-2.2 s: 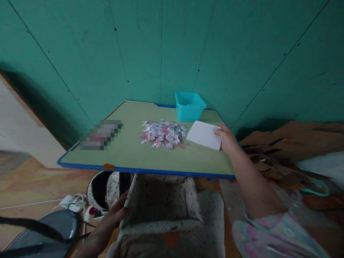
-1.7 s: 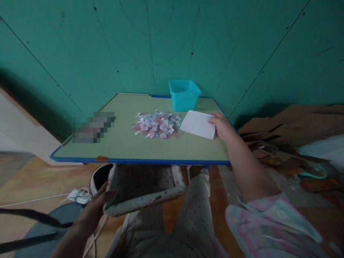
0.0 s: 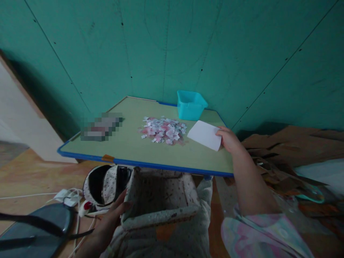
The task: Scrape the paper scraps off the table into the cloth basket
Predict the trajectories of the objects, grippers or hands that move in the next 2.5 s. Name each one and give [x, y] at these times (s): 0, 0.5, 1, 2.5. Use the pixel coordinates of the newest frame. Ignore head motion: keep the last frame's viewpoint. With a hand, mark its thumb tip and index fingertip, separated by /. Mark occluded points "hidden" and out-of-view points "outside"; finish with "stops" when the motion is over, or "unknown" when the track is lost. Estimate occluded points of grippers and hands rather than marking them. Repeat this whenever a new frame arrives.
white scraper card: [205, 135] [200, 142] [201, 145] [189, 152]
patterned cloth basket: [160, 199] [176, 199] stops
left hand: [130, 198]/[130, 188] [144, 198]/[145, 186] [143, 196]/[143, 185] [144, 192]/[145, 180]
right hand: [215, 134]/[214, 130] [212, 140]/[209, 135] [212, 144]/[210, 139] [202, 150]/[197, 144]

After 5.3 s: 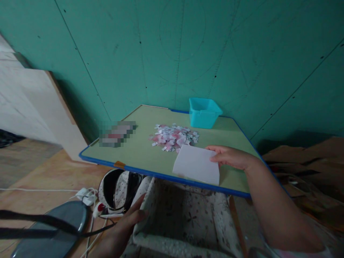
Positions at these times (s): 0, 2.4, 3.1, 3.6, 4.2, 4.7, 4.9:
white scraper card: [197, 164] [202, 157] [207, 159] [204, 164] [202, 150] [199, 153] [198, 156]
pink paper scrap: hidden [186, 174] [187, 175] [183, 170] [180, 166] stops
right hand: [210, 162]/[203, 157] [215, 152]/[210, 147] [218, 153]/[213, 149] [216, 157]/[210, 151] [215, 147]/[211, 141] [213, 150]/[208, 144] [211, 152]/[207, 147]

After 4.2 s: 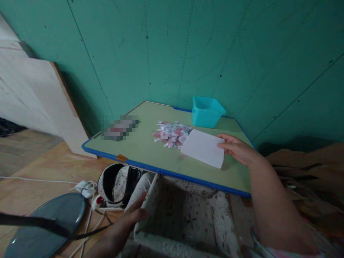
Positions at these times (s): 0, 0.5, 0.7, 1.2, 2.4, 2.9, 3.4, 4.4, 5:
white scraper card: [204, 148] [201, 151] [200, 154] [201, 156] [198, 158] [197, 158] [196, 161] [213, 133] [206, 146]
pink paper scrap: [181, 163] [181, 163] [182, 165] [182, 167] [182, 170] [182, 170] [181, 169] hidden hidden
left hand: [145, 207]/[151, 191] [143, 207]/[149, 193] [143, 206]/[148, 193] [143, 206]/[147, 192] [142, 208]/[147, 194] [144, 207]/[143, 194] [142, 205]/[146, 191] [143, 207]/[147, 191] [141, 206]/[145, 194]
right hand: [217, 146]/[213, 140] [215, 148]/[211, 143] [213, 150]/[209, 145] [214, 151]/[210, 146] [212, 153]/[207, 148] [211, 154]/[206, 149] [210, 157]/[205, 151] [225, 133]/[225, 130] [218, 140]/[216, 139]

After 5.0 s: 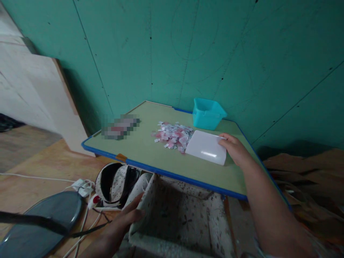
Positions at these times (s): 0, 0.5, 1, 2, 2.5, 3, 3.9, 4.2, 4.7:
white scraper card: [206, 148] [206, 151] [205, 141] [205, 145] [203, 147] [198, 154] [196, 157] [193, 159] [192, 159]
pink paper scrap: hidden hidden [183, 156] [182, 154] [180, 162] [179, 170] [179, 170] [179, 171] [175, 171]
right hand: [218, 142]/[216, 141] [217, 144]/[215, 142] [217, 140]/[215, 136] [217, 141]/[215, 138] [215, 143]/[212, 141] [211, 149]/[208, 145] [210, 153]/[206, 149] [208, 154]/[204, 151] [206, 155]/[202, 151]

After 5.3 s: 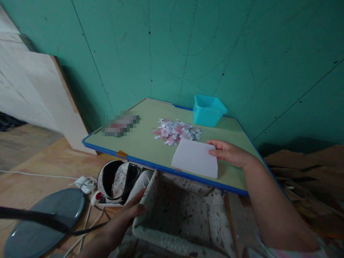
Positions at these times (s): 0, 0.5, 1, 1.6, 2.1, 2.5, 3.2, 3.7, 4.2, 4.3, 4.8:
white scraper card: [195, 158] [198, 146] [206, 144] [205, 145] [206, 146] [206, 150] [205, 155] [205, 154] [205, 154] [205, 154] [206, 157]
right hand: [209, 153]/[204, 149] [213, 143]/[210, 139] [218, 139]/[217, 136] [217, 140]/[215, 138] [217, 140]/[216, 137] [215, 143]/[213, 140] [214, 147]/[211, 142] stops

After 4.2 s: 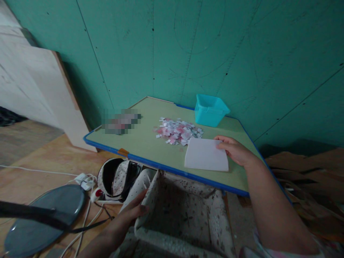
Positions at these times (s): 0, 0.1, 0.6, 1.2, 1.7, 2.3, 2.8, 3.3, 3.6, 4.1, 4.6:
white scraper card: [206, 154] [206, 154] [207, 157] [204, 152] [203, 157] [202, 159] [202, 150] [206, 141] [206, 141] [205, 143] [201, 147]
right hand: [216, 147]/[213, 143] [216, 147]/[213, 143] [216, 149]/[213, 144] [215, 147]/[213, 142] [215, 151]/[212, 145] [214, 152]/[210, 147] [216, 146]/[214, 141] [219, 139]/[217, 135] [219, 138]/[218, 134] [218, 139]/[216, 136] [214, 144]/[211, 140]

